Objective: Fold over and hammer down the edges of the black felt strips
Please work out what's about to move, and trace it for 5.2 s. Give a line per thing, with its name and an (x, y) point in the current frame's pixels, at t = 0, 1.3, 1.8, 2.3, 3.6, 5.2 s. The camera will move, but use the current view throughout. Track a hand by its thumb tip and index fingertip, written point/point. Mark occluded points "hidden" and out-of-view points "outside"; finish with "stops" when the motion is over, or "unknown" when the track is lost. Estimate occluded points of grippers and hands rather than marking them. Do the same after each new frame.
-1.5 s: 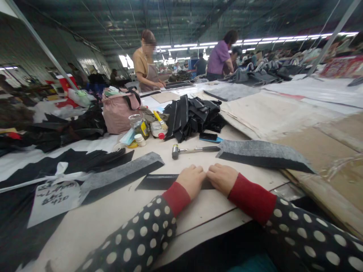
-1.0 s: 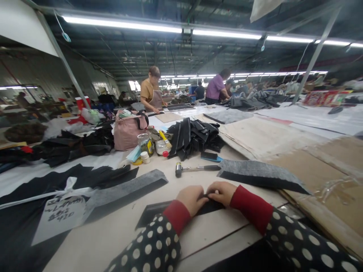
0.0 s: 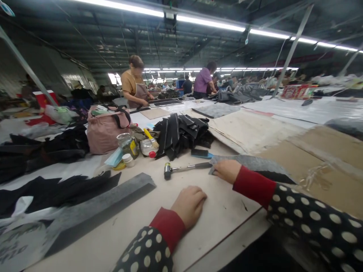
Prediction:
black felt strip with grey edge: (252, 165) hidden hidden (184, 227) stops
left hand: (202, 201)/(207, 200) (220, 192)/(219, 185) (169, 204)/(175, 198) (141, 202)/(143, 195) (145, 200)/(146, 197) unknown

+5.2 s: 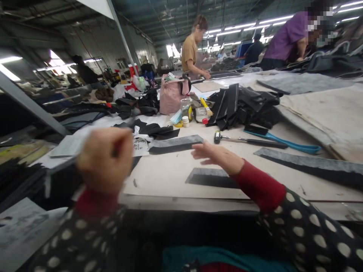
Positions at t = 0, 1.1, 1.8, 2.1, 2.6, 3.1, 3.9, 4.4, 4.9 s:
black felt strip with grey edge: (222, 179) (239, 179) (232, 178) (225, 178) (222, 177) (223, 177) (224, 177) (225, 174) (216, 172)

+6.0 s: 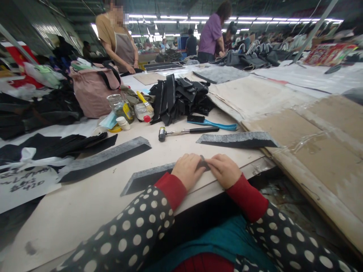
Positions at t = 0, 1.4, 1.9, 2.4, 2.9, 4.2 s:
black felt strip with grey edge: (166, 175) (166, 175) (167, 174) (166, 173) (171, 171) (180, 169)
left hand: (204, 168)/(201, 164) (205, 169)/(207, 164) (205, 169)/(202, 161) (203, 168)/(198, 155) (193, 160)/(198, 157) (187, 162)/(193, 160)
right hand: (209, 165)/(204, 161) (214, 168)/(209, 168) (221, 172)/(214, 172) (201, 159)/(203, 161) (208, 159)/(201, 156) (205, 161)/(196, 157)

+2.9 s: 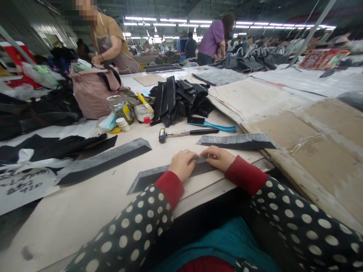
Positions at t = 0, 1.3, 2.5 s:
black felt strip with grey edge: (172, 172) (181, 171) (184, 171)
left hand: (194, 161)/(199, 158) (188, 164)/(194, 162) (177, 167)/(183, 167)
right hand: (209, 160)/(201, 157) (205, 163)/(197, 159) (193, 166)/(188, 168)

